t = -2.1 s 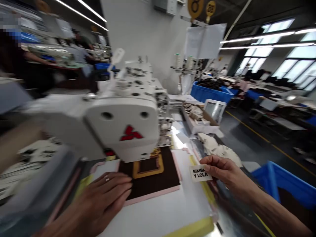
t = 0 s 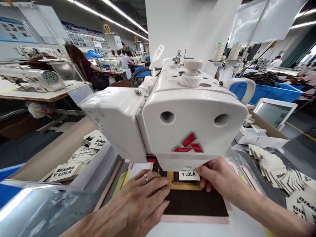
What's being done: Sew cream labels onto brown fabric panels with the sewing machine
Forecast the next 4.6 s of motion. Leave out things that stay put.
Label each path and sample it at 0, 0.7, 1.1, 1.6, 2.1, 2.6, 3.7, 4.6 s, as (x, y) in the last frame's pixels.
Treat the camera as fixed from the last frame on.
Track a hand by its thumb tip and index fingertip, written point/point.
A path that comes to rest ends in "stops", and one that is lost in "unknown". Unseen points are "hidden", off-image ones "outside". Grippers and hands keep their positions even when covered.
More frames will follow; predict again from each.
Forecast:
cream BIMBA Y LOLA label: (189, 172) (185, 175) (184, 175) (185, 175) (185, 174) (185, 175) (183, 176) (189, 175)
left hand: (168, 199)/(174, 196) (177, 208)/(181, 189) (176, 204)/(182, 189) (173, 203)/(178, 179) (173, 201)/(178, 182) (174, 199)/(180, 183) (166, 196)/(173, 180) (163, 196)/(171, 185)
right hand: (193, 169)/(194, 171) (197, 177)/(190, 178) (189, 194)/(184, 181) (198, 197)/(191, 180) (202, 187)/(193, 182) (197, 193)/(193, 184) (187, 193)/(182, 179) (191, 191)/(186, 180)

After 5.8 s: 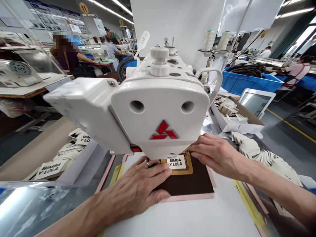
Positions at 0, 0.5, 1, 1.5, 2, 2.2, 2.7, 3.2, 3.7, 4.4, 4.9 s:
cream BIMBA Y LOLA label: (176, 162) (175, 163) (175, 163) (175, 163) (175, 163) (175, 164) (175, 163) (175, 163) (174, 159) (173, 157) (166, 160)
left hand: (167, 193)/(172, 173) (167, 192)/(172, 174) (166, 193)/(172, 175) (161, 192)/(167, 177) (145, 185)/(152, 175) (145, 187)/(151, 176) (145, 187)/(151, 175) (145, 187)/(151, 175) (145, 185)/(151, 170) (144, 181)/(151, 167) (141, 182)/(147, 171)
right hand: (195, 155)/(187, 153) (184, 163)/(187, 167) (180, 161)/(181, 164) (176, 163)/(176, 165) (174, 164)/(174, 164) (173, 164)/(172, 163) (173, 164)/(172, 163) (172, 165)/(176, 165) (172, 159)/(180, 164) (174, 154)/(180, 159) (173, 163)/(173, 164)

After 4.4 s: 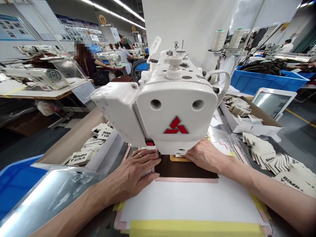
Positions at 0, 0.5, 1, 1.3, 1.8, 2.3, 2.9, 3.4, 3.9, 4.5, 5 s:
cream BIMBA Y LOLA label: (182, 153) (175, 156) (167, 160) stops
left hand: (155, 174)/(161, 161) (153, 173)/(157, 165) (150, 173)/(158, 164) (160, 173)/(166, 166) (167, 181)/(174, 164) (167, 181)/(176, 164) (168, 180)/(177, 164) (166, 181)/(176, 161) (164, 181)/(176, 164) stops
right hand: (183, 151)/(188, 156) (182, 159)/(182, 160) (191, 180)/(184, 178) (175, 185)/(171, 169) (176, 187)/(171, 168) (177, 184)/(172, 166) (178, 184)/(175, 166) (193, 182)/(188, 171) (213, 197)/(205, 187) (209, 192)/(203, 185) (208, 190)/(203, 185)

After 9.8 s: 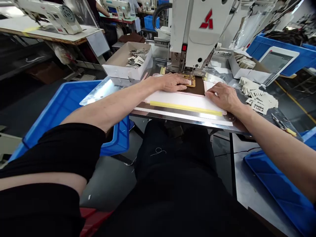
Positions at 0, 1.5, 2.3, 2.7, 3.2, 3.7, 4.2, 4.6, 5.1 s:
cream BIMBA Y LOLA label: (187, 82) (187, 78) (181, 79) (181, 82) stops
left hand: (185, 89)/(190, 85) (185, 88)/(190, 84) (179, 88)/(186, 82) stops
right hand: (207, 93)/(206, 93) (207, 91)/(206, 94) (202, 90)/(199, 90) stops

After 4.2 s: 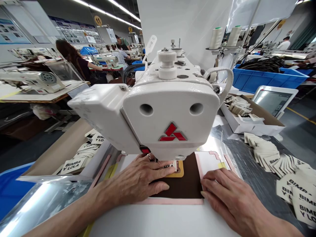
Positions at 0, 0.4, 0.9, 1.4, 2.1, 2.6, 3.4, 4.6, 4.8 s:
cream BIMBA Y LOLA label: (168, 166) (168, 166) (168, 166) (168, 166) (168, 165) (168, 165) (173, 169) (176, 175) (176, 173)
left hand: (164, 185)/(175, 170) (165, 183)/(175, 169) (164, 183)/(175, 170) (165, 183)/(175, 170) (164, 183)/(175, 171) (165, 184)/(177, 171) (172, 187)/(181, 172) (177, 192)/(185, 171) (176, 190)/(184, 170)
right hand: (209, 190)/(203, 189) (209, 191)/(202, 190) (209, 191)/(202, 190) (208, 190)/(202, 189) (208, 189)/(202, 187) (208, 191)/(201, 189) (212, 197)/(207, 188) (211, 196)/(209, 183) (212, 194)/(209, 182)

